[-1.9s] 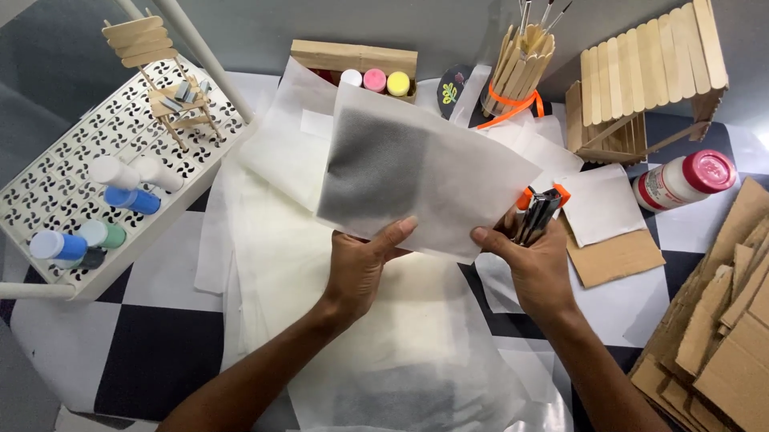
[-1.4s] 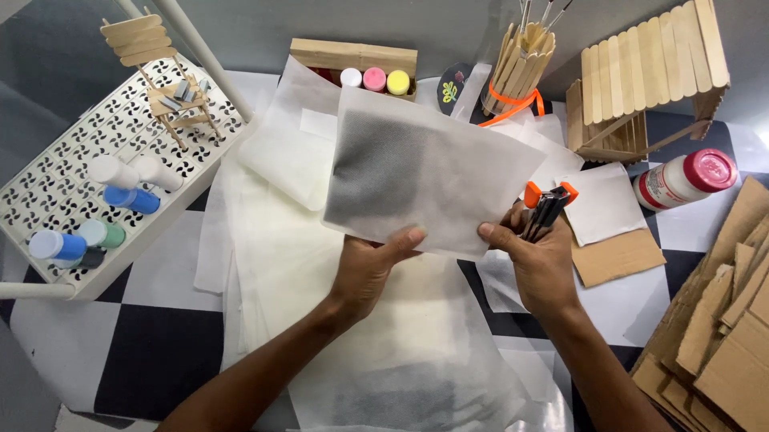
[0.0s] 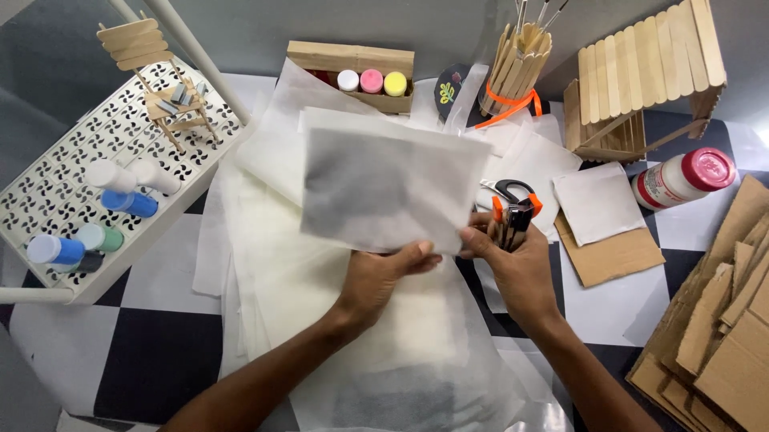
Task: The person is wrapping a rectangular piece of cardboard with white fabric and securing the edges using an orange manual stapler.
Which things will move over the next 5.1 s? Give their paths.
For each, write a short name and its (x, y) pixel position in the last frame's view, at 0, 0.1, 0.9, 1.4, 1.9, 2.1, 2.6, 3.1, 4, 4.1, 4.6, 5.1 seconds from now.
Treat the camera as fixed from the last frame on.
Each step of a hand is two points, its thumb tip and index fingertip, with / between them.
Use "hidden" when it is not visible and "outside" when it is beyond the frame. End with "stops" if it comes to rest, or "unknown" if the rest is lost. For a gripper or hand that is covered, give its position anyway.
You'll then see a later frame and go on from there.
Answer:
white fabric-wrapped cardboard rectangle: (392, 182) (374, 183) (400, 190) (404, 188) (352, 168) (354, 170) (367, 181) (373, 183) (374, 177) (380, 175) (414, 180) (415, 180)
orange and metal stapler: (515, 218) (512, 219) (511, 225) (511, 225) (463, 242) (451, 256) (456, 258) (458, 263) (477, 246) (482, 239) (532, 232) (531, 232)
left hand: (435, 246)/(428, 240) (423, 238)/(420, 230) (440, 250)/(438, 247) (433, 244)/(431, 243) (401, 222)/(401, 219) (403, 224)/(405, 220) (414, 235)/(416, 233) (418, 240)/(421, 239) (417, 237)/(420, 234) (419, 235)/(422, 231) (407, 255)/(405, 255) (417, 229)/(407, 216)
right hand: (459, 230)/(475, 233) (461, 233)/(478, 241) (456, 246)/(479, 242) (457, 246)/(478, 247) (478, 229)/(448, 237) (454, 242)/(428, 248) (458, 231)/(436, 248) (453, 236)/(444, 250) (487, 219)/(455, 229) (492, 216)/(461, 213) (507, 210)/(518, 203) (481, 223)/(510, 212)

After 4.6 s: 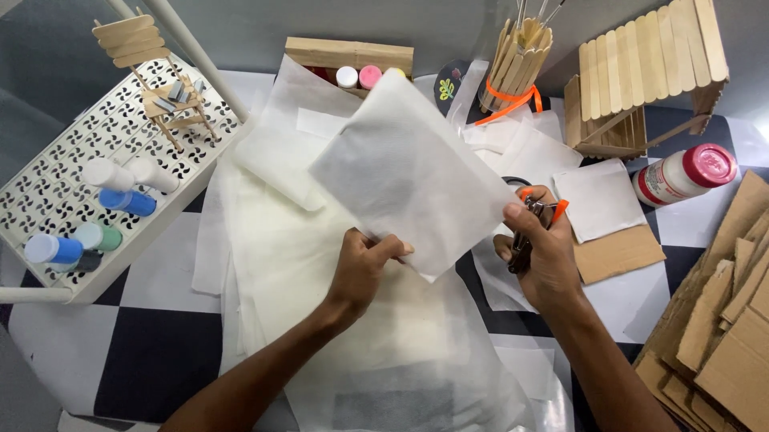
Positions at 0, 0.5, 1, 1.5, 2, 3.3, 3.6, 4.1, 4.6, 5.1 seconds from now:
white fabric-wrapped cardboard rectangle: (413, 176) (414, 176) (400, 169) (406, 173) (420, 189) (459, 139) (490, 164) (486, 159) (482, 161) (475, 167)
orange and metal stapler: (532, 228) (531, 228) (524, 226) (500, 237) (509, 239) (559, 237) (559, 235) (556, 234) (561, 224) (564, 223)
left hand: (407, 252)/(405, 252) (416, 226)/(407, 213) (408, 218)/(401, 207) (392, 228)/(390, 219) (408, 210)/(401, 208) (411, 231)/(416, 228) (418, 242)/(426, 242) (425, 237)/(426, 229) (434, 250)/(432, 226) (421, 261)/(419, 240)
right hand: (507, 206)/(518, 199) (480, 219)/(510, 208) (476, 223)/(509, 215) (462, 237)/(478, 225) (461, 254)/(481, 231) (511, 211)/(538, 215) (516, 207)/(538, 210) (513, 213)/(540, 216) (514, 205)/(543, 208) (512, 207)/(542, 209)

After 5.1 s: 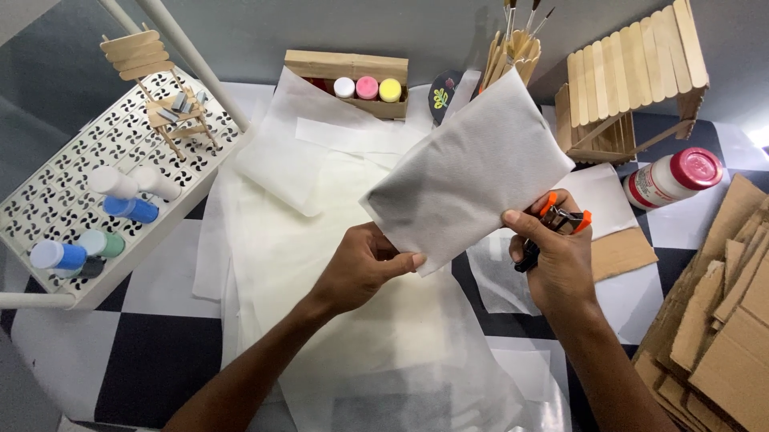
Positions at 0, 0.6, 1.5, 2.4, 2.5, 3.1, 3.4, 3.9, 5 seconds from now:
white fabric-wrapped cardboard rectangle: (469, 172) (447, 146) (455, 155) (445, 154) (445, 155) (416, 151) (412, 152) (407, 163) (436, 154)
orange and metal stapler: (555, 224) (452, 280) (450, 281) (451, 280) (452, 280) (471, 244) (500, 228) (515, 221) (487, 247)
left hand: (418, 263)/(416, 244) (409, 250)/(406, 230) (420, 255)/(418, 241) (419, 255)/(417, 243) (426, 256)/(423, 242) (410, 237)/(401, 210) (406, 232)/(394, 209) (403, 229)/(393, 212) (421, 244)/(413, 220)
right hand: (505, 210)/(534, 211) (444, 251)/(422, 262) (444, 255)/(426, 265) (447, 248)/(432, 268) (444, 251)/(434, 269) (472, 247)/(463, 242) (494, 232)/(499, 217) (502, 214)/(516, 211) (455, 248)/(459, 240)

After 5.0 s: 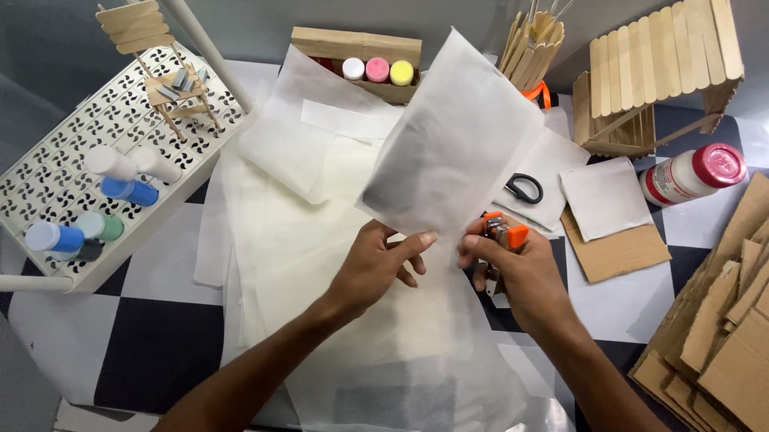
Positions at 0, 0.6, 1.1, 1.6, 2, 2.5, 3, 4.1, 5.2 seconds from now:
white fabric-wrapped cardboard rectangle: (451, 143) (461, 150) (478, 147) (449, 140) (459, 162) (458, 160) (461, 163) (455, 150) (415, 180)
orange and metal stapler: (501, 242) (494, 247) (495, 247) (472, 268) (468, 282) (467, 280) (470, 285) (551, 230) (504, 254)
left hand: (432, 237)/(424, 212) (433, 249)/(432, 226) (441, 249)/(435, 222) (408, 247)/(401, 227) (425, 251)/(417, 234) (435, 250)/(431, 241) (437, 254)/(433, 244) (384, 215)/(396, 186) (434, 226)/(432, 212)
right hand: (468, 242)/(471, 234) (458, 248)/(465, 237) (457, 249)/(468, 232) (464, 236)/(442, 240) (448, 249)/(441, 273) (450, 246)/(447, 270) (447, 244)/(445, 264) (529, 205)/(547, 188) (468, 246)/(475, 231)

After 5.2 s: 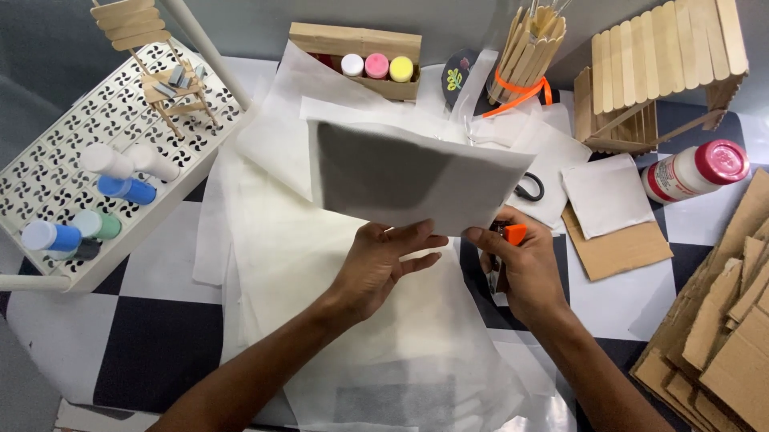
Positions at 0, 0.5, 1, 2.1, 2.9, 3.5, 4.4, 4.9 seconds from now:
white fabric-wrapped cardboard rectangle: (415, 178) (414, 172) (415, 176) (401, 179) (404, 191) (409, 312) (405, 274) (391, 228)
left hand: (435, 223)/(432, 210) (435, 229)/(426, 215) (439, 230)/(428, 218) (435, 237)/(428, 216) (459, 249)/(455, 228) (424, 254)/(431, 233) (433, 262)/(434, 242) (450, 251)/(438, 226)
right hand: (469, 244)/(476, 228) (465, 245)/(469, 229) (466, 240)/(477, 219) (476, 234)/(485, 221) (466, 249)/(470, 228) (461, 256)/(468, 246) (462, 260)/(471, 251) (460, 249)/(466, 238)

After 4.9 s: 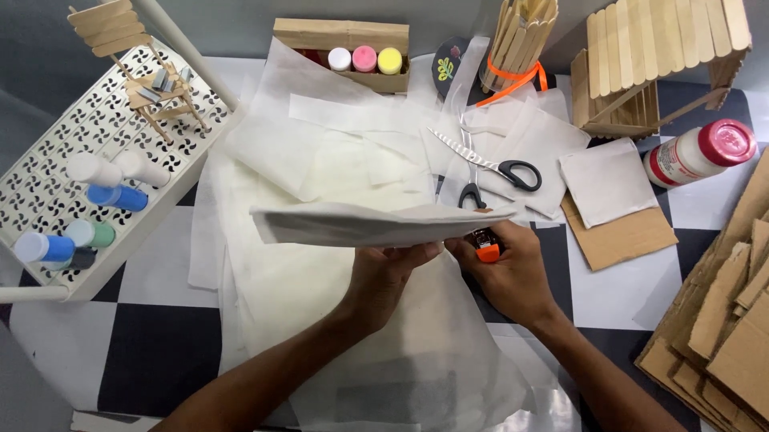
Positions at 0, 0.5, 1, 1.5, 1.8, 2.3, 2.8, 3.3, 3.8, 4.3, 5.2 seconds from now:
white fabric-wrapped cardboard rectangle: (382, 226) (386, 203) (390, 166) (424, 136) (405, 163) (395, 174) (395, 174) (385, 185) (364, 174) (350, 173) (356, 179)
orange and metal stapler: (484, 244) (482, 243) (479, 242) (503, 231) (492, 242) (496, 229) (493, 231) (491, 232) (486, 249) (473, 259) (453, 255)
left hand: (443, 246)/(430, 221) (443, 245)/(429, 227) (445, 249)/(424, 215) (421, 225)/(404, 206) (424, 226)/(417, 205) (432, 236)/(420, 217) (429, 235)/(412, 219) (439, 243)/(423, 212) (424, 230)/(409, 198) (408, 230)/(390, 203) (412, 234)/(395, 206)
right hand: (454, 244)/(460, 233) (449, 244)/(454, 237) (444, 245)/(449, 233) (471, 226)/(476, 209) (464, 236)/(466, 221) (464, 233)/(466, 222) (460, 231)/(462, 220) (459, 237)/(460, 228) (475, 230)/(474, 204) (463, 219)/(447, 214) (456, 226)/(432, 235)

